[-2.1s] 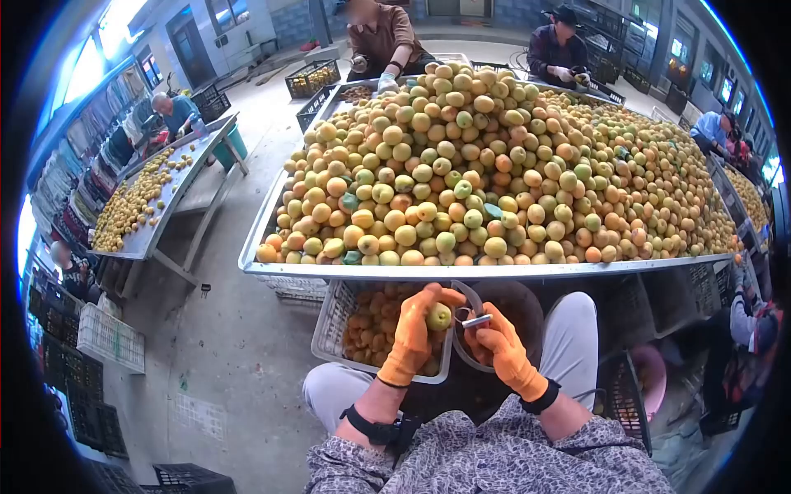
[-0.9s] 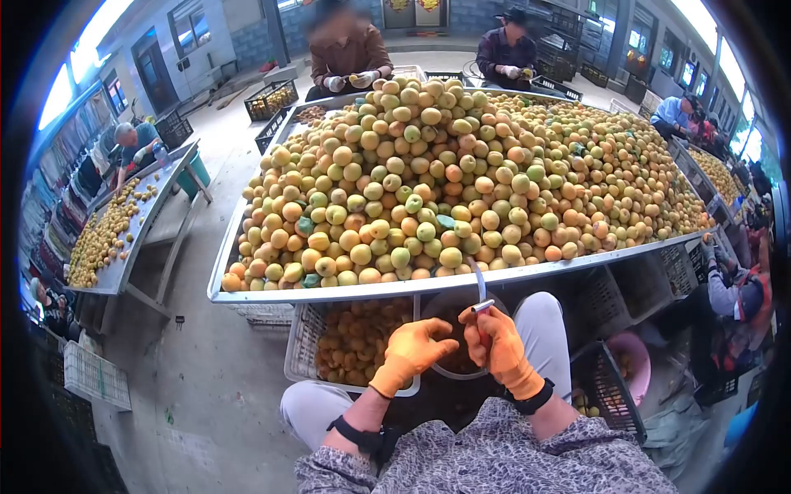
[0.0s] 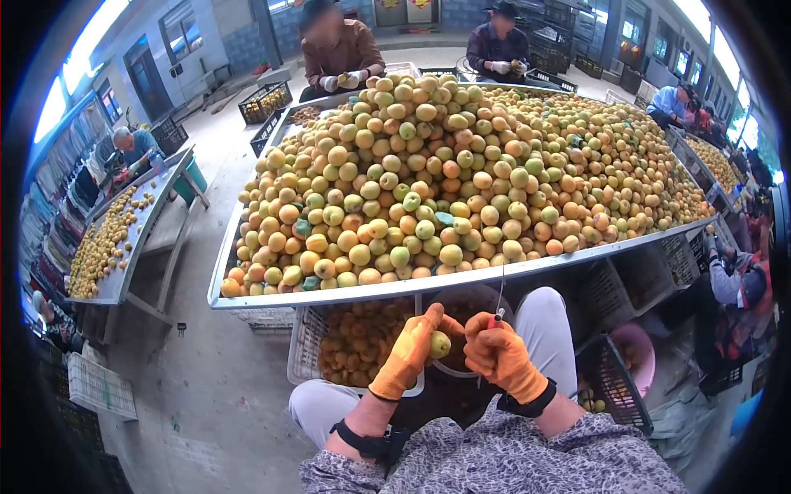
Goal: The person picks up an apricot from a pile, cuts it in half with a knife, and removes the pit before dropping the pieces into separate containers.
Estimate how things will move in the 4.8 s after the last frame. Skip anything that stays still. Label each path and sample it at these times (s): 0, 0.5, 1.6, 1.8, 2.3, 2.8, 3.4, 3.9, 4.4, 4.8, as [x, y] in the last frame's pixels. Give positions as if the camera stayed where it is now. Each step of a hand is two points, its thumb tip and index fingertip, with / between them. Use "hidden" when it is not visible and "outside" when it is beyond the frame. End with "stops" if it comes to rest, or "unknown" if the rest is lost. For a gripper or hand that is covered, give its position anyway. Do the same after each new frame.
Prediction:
curved knife with red handle: [498, 311] [471, 326] [488, 315] [482, 309] [442, 344] [429, 357] [443, 350] [448, 346] stops
yellow-green apricot: [438, 345] [445, 334] [419, 326] [420, 327] [413, 331] [406, 343] [421, 337] stops
left hand: [438, 307]/[457, 336] [438, 305]/[456, 320] [409, 300]/[431, 322] [409, 297]/[434, 315] [374, 305]/[422, 318] [363, 312]/[423, 333] [397, 326]/[428, 302] [430, 350]/[430, 310] [436, 357]/[437, 320] [435, 349]/[436, 315]
right hand: [482, 334]/[470, 331] [445, 347]/[450, 322] [493, 329]/[485, 345] [487, 320]/[480, 326] [445, 361]/[448, 368] [429, 371]/[437, 367] [434, 365]/[432, 354] [446, 362]/[453, 363] [451, 360]/[455, 356] [449, 355]/[454, 354]

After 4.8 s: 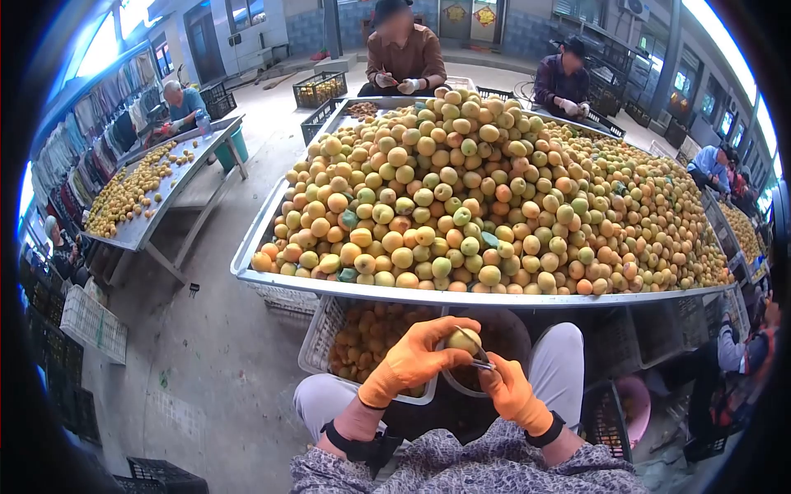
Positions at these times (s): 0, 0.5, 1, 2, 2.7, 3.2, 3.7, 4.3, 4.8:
curved knife with red handle: [482, 357] [487, 356] [494, 360] [460, 341] [466, 329] [454, 319] [446, 302] [458, 307] [513, 304]
yellow-green apricot: [463, 343] [471, 341] [472, 342] [455, 345] [450, 345] [440, 334] [412, 332] [381, 343] [431, 355]
left hand: [471, 362]/[477, 329] [479, 351]/[482, 326] [481, 360]/[483, 327] [447, 315]/[465, 332] [440, 329]/[448, 323] [432, 332]/[434, 321] [420, 336]/[404, 321] [359, 317]/[397, 332] [427, 330]/[442, 344]
right hand: [481, 369]/[483, 370] [486, 369]/[486, 376] [494, 371]/[498, 375] [448, 364]/[450, 327] [454, 346]/[448, 340] [445, 334]/[435, 334] [436, 312]/[417, 317] [442, 317]/[445, 344] [484, 295]/[481, 334]

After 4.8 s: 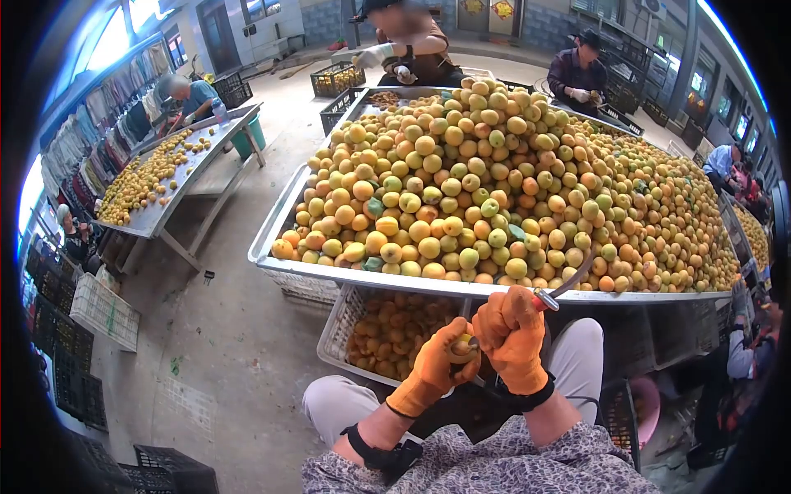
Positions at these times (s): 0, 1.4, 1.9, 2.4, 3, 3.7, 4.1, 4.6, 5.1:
curved knife with red handle: [551, 296] [541, 296] [474, 341] [543, 288] [523, 180] [529, 294] [573, 308] [504, 309] [480, 323]
yellow-green apricot: [462, 347] [490, 332] [456, 328] [430, 324] hidden hidden hidden hidden hidden
yellow-orange apricot: hidden hidden hidden hidden hidden [472, 310] [480, 326] [470, 320] [469, 319]
left hand: [459, 322]/[474, 336] [473, 294]/[497, 336] [468, 306]/[496, 328] [427, 309]/[422, 304] [465, 302]/[471, 304] [459, 285]/[479, 298] [488, 312]/[495, 326] [456, 291]/[485, 314] [457, 299]/[475, 311]
right hand: [525, 287]/[518, 326] [516, 306]/[507, 309] [480, 347]/[487, 332] [536, 297]/[547, 292] [525, 193]/[536, 183] [520, 306]/[512, 320] [552, 308]/[539, 336] [497, 325]/[494, 337] [478, 336]/[487, 336]

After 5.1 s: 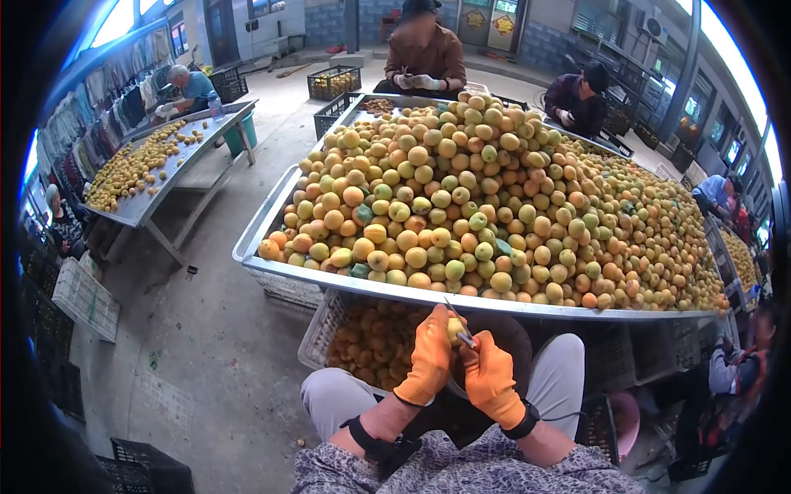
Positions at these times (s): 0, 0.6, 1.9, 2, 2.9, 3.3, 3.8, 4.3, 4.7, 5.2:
curved knife with red handle: [466, 333] [521, 330] [467, 360] [468, 358] [496, 355] [496, 356] [496, 354] [490, 357] [490, 340] [483, 319]
yellow-orange apricot: [455, 330] [453, 323] [459, 345] [459, 343] [481, 338] [486, 336] [488, 335] [461, 334] [477, 343] [467, 333]
left hand: [444, 309]/[461, 322] [446, 301]/[465, 309] [448, 334]/[461, 323] [448, 334]/[458, 322] [483, 357]/[484, 317] [486, 358]/[491, 318] [485, 340]/[491, 315] [465, 350]/[466, 318] [472, 356]/[483, 333] [462, 329]/[463, 320]
right hand: [463, 347]/[472, 347] [535, 334]/[519, 371] [456, 371]/[463, 368] [460, 373]/[465, 367] [494, 360]/[492, 362] [485, 364]/[485, 367] [485, 365]/[488, 366] [484, 367]/[497, 370] [472, 363]/[478, 320] [472, 330]/[459, 325]

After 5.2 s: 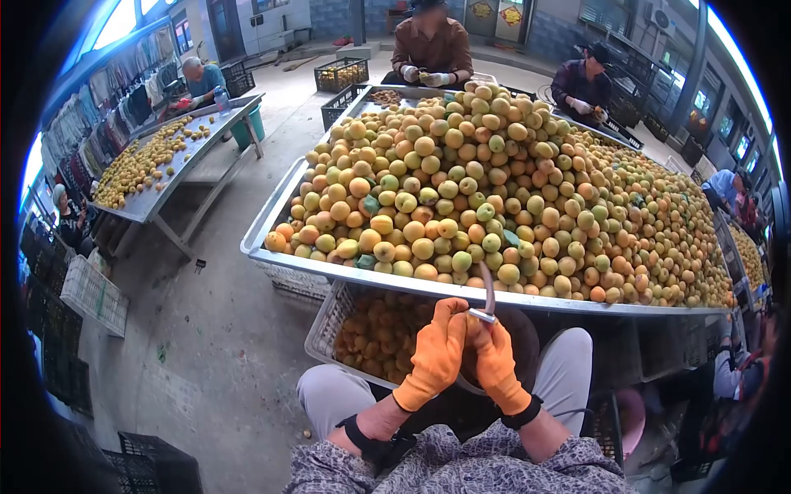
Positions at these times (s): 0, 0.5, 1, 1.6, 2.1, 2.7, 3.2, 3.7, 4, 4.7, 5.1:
curved knife with red handle: [488, 311] [483, 297] [479, 308] [450, 295] [508, 246] [517, 154] [516, 135] [525, 233] [538, 261] [547, 302] [579, 321]
yellow-orange apricot: [472, 326] [462, 325] [461, 330] [433, 316] hidden hidden hidden hidden hidden hidden hidden
pale yellow apricot: hidden hidden hidden hidden hidden hidden [514, 143] [505, 255] [509, 277] [512, 314] [499, 323]
left hand: [467, 322]/[468, 312] [452, 335]/[449, 306] [456, 345]/[461, 319] [440, 366]/[446, 362] [502, 347]/[506, 336] [492, 322]/[494, 321] [500, 312]/[500, 310] [478, 266]/[487, 259] [494, 296]/[493, 273] [520, 328]/[525, 295] [497, 326]/[514, 309]
right hand: [476, 323]/[464, 318] [480, 311]/[452, 324] [472, 321]/[456, 332] [435, 319]/[440, 296] [504, 256]/[503, 251] [516, 160]/[516, 151] [513, 141]/[513, 132] [501, 262]/[508, 240] [512, 291]/[517, 267] [531, 322]/[519, 317] [590, 342]/[546, 347]

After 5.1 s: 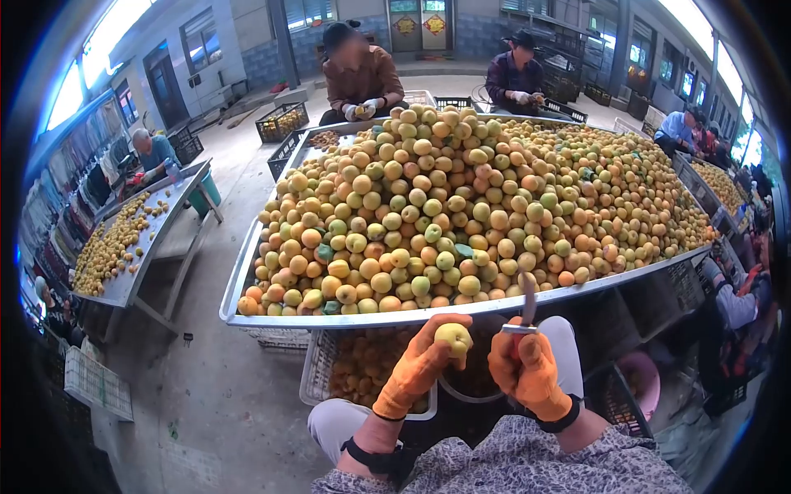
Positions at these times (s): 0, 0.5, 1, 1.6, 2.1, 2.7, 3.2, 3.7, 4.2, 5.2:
curved knife with red handle: [526, 322] [475, 342] [470, 344] [493, 342] [473, 348] [490, 361] [492, 364] [496, 362] [495, 361] [470, 340]
pale yellow apricot: [452, 341] [451, 348] [455, 348] [453, 340] [454, 332] [469, 348] [472, 347] [479, 350] [475, 349] [456, 345]
left hand: [447, 345]/[466, 323] [436, 338]/[465, 333] [449, 340]/[454, 346] [454, 327]/[466, 327] [429, 320]/[463, 316] [466, 355]/[482, 322] [482, 359]/[489, 330] [488, 360]/[495, 336] [490, 362]/[488, 339] [447, 327]/[468, 313]
right hand: [540, 341]/[502, 353] [475, 356]/[478, 362] [462, 354]/[472, 356] [495, 348]/[493, 367] [470, 359]/[477, 368] [483, 373]/[469, 352] [475, 373]/[474, 368] [485, 370]/[483, 361] [483, 368]/[483, 362] [456, 365]/[453, 325]

